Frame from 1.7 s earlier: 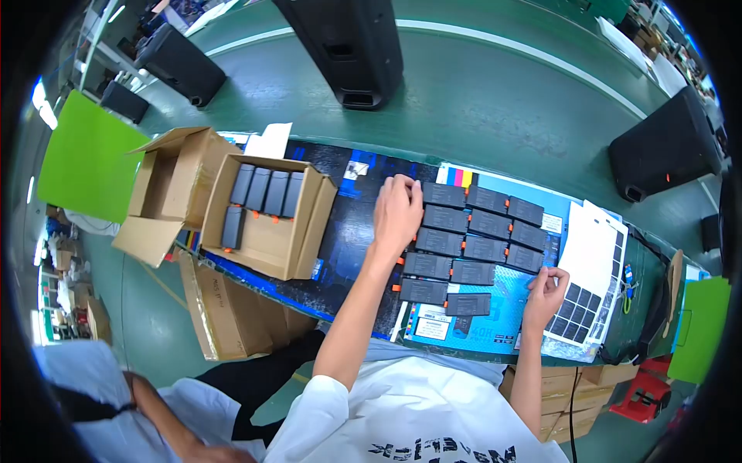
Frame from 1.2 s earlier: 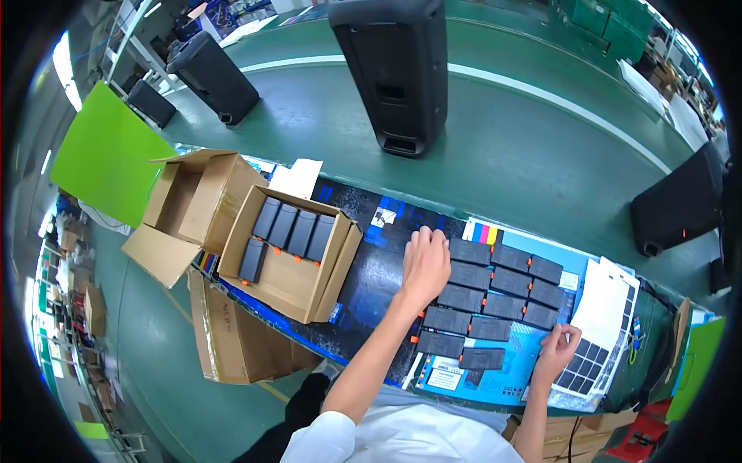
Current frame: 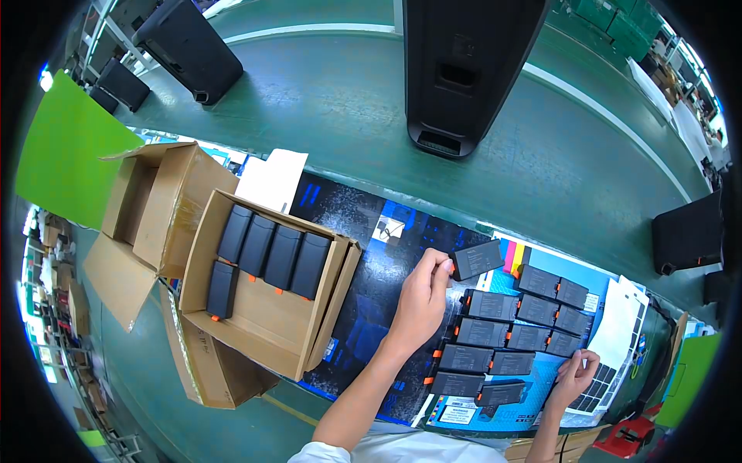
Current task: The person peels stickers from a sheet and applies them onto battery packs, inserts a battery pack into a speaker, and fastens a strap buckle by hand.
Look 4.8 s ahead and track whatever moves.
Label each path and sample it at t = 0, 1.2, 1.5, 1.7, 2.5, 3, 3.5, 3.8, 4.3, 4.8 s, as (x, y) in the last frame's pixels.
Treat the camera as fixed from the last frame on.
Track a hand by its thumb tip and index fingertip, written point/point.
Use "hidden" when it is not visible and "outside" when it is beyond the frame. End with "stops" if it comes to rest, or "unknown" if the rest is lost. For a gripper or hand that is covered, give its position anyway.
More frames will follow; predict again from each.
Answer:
black battery pack with orange tab: (477, 259) (539, 118) (595, 128) (579, 130) (580, 132) (589, 140) (646, 184) stops
left hand: (448, 263)/(448, 269) (478, 147)/(488, 152) (480, 139)/(481, 146) (474, 132)/(479, 137) (512, 115)/(509, 115) (525, 114)/(517, 110) (480, 220)/(485, 213) (456, 283)/(463, 277) unknown

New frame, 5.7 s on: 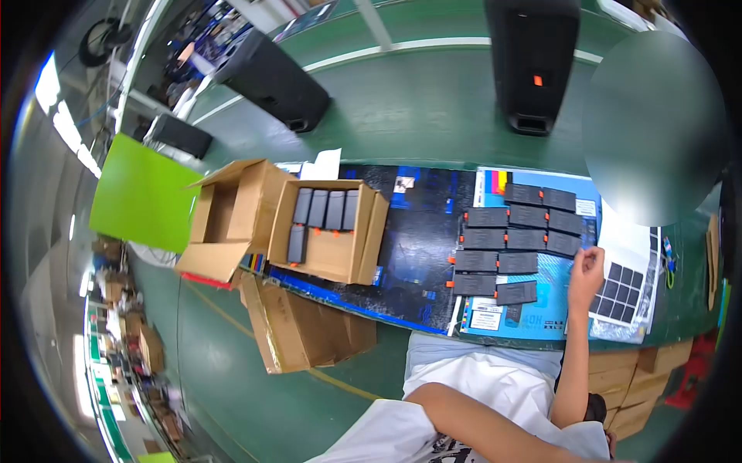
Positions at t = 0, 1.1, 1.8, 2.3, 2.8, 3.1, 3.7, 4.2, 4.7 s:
black battery pack with orange tab: (297, 244) (291, 239) (531, 347) (530, 329) (544, 365) (567, 318) (577, 300) (575, 291) (565, 297)
right hand: (581, 250)/(583, 256) (622, 275)/(634, 261) (615, 282)/(631, 270) (622, 286)/(629, 282) (614, 280)/(630, 270) (614, 285)/(631, 271) (612, 288)/(632, 277) stops

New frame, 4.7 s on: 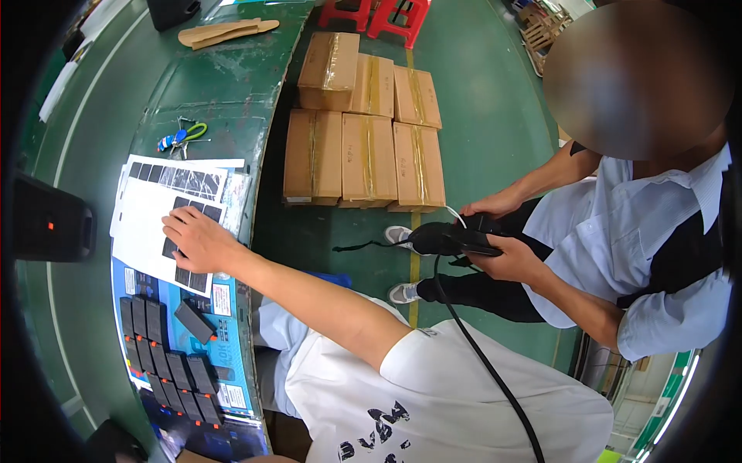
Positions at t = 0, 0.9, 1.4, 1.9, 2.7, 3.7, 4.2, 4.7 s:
white sheet of black stickers: (169, 235) (169, 234) (162, 234) (156, 235) (140, 230) (143, 234) (164, 225) (149, 238)

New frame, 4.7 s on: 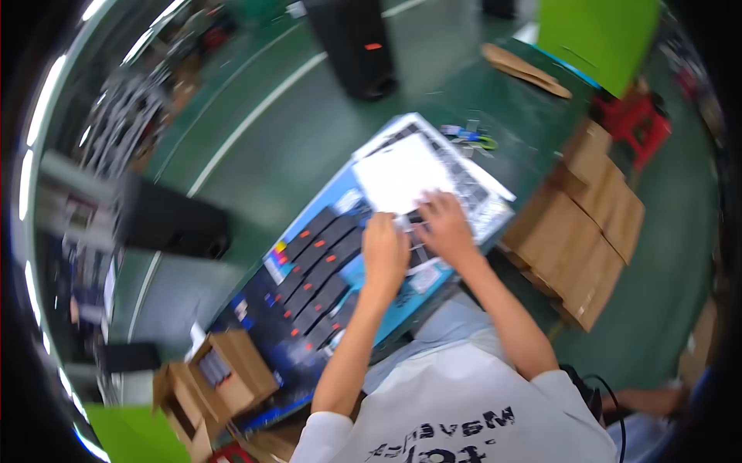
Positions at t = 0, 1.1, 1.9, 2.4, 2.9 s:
black battery pack with orange tab: (290, 285) (288, 286) (245, 294) (217, 254) (195, 225)
left hand: (400, 233)/(394, 222) (277, 294)/(279, 298) (246, 309)/(255, 307) (219, 268)/(228, 265) (200, 235)/(206, 232)

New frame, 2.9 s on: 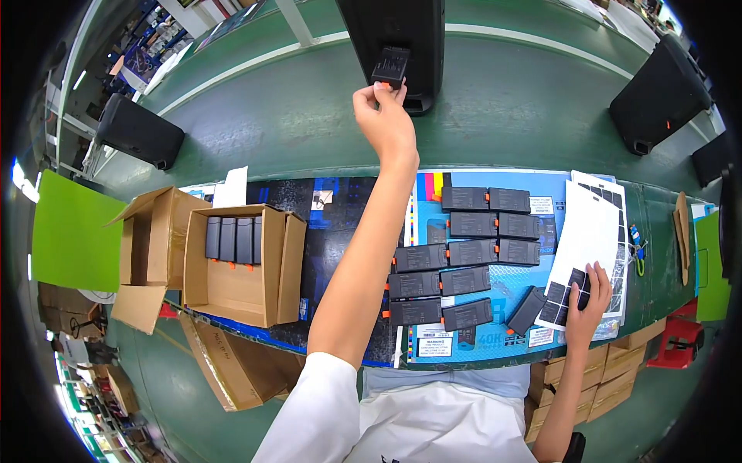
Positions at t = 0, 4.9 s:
black battery pack with orange tab: (391, 67) (627, 127)

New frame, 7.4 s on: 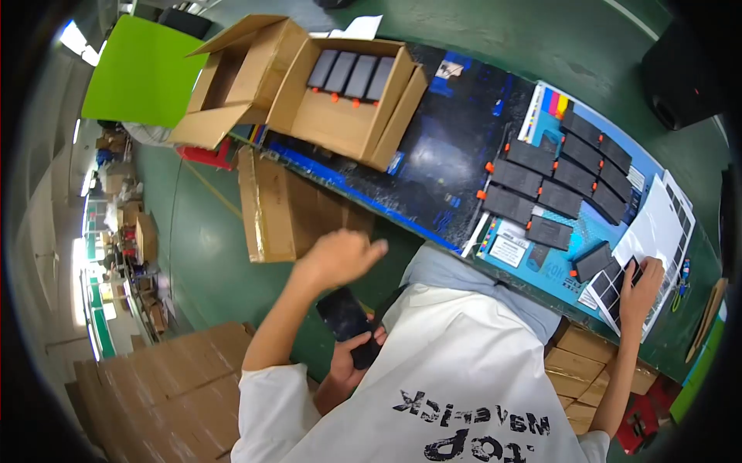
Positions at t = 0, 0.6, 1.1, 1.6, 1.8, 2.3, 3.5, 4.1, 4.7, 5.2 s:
left hand: (386, 249)/(359, 261) (459, 315)/(448, 304) (482, 323)/(469, 316) (472, 325)/(469, 316) (471, 329)/(471, 321) (480, 336)/(478, 325) (463, 359)/(466, 341) (464, 355)/(466, 341) (538, 159)/(536, 132) (537, 174)/(534, 145)
right hand: (636, 263)/(643, 265) (581, 324)/(584, 328) (561, 300)/(544, 303) (510, 328)/(507, 309) (516, 337)/(508, 316) (515, 344)/(512, 328) (485, 362)/(480, 343) (512, 360)/(504, 347) (631, 282)/(651, 267) (628, 282)/(646, 270)

